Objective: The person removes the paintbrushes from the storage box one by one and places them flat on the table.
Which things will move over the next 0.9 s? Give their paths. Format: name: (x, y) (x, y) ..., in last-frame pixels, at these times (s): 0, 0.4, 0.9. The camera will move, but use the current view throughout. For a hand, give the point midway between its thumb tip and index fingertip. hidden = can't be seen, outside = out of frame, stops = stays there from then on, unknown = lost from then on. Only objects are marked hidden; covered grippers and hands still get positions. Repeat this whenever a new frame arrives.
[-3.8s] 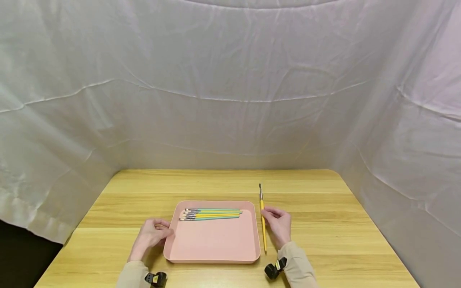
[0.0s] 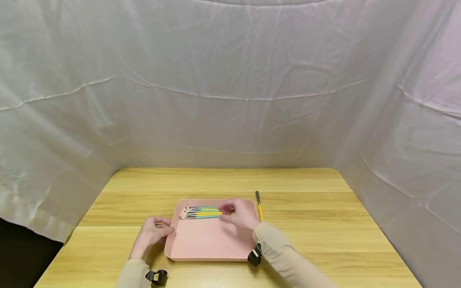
right hand: (221, 214) (216, 217) (213, 219)

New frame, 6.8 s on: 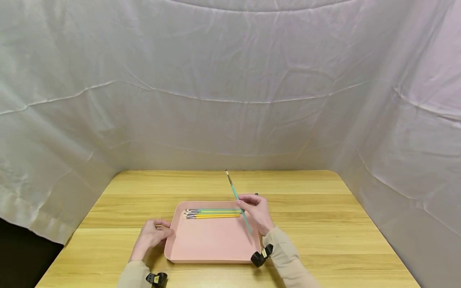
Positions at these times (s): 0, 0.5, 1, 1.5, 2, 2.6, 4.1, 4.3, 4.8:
teal paintbrush: (239, 202) (250, 206) (257, 207) (262, 213) (262, 217) stops
right hand: (238, 200) (250, 200) (259, 203) (264, 209) (265, 213) stops

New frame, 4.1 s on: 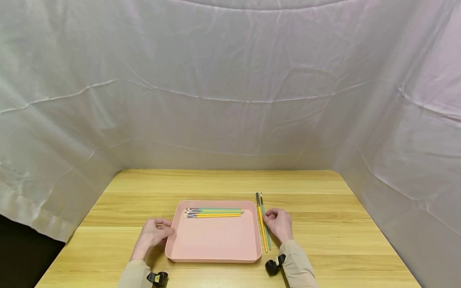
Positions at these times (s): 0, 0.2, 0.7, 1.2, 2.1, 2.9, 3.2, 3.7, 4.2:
right hand: (266, 216) (266, 215) (266, 214) (265, 213) (256, 211) (235, 211) (227, 213) (222, 216) (216, 215)

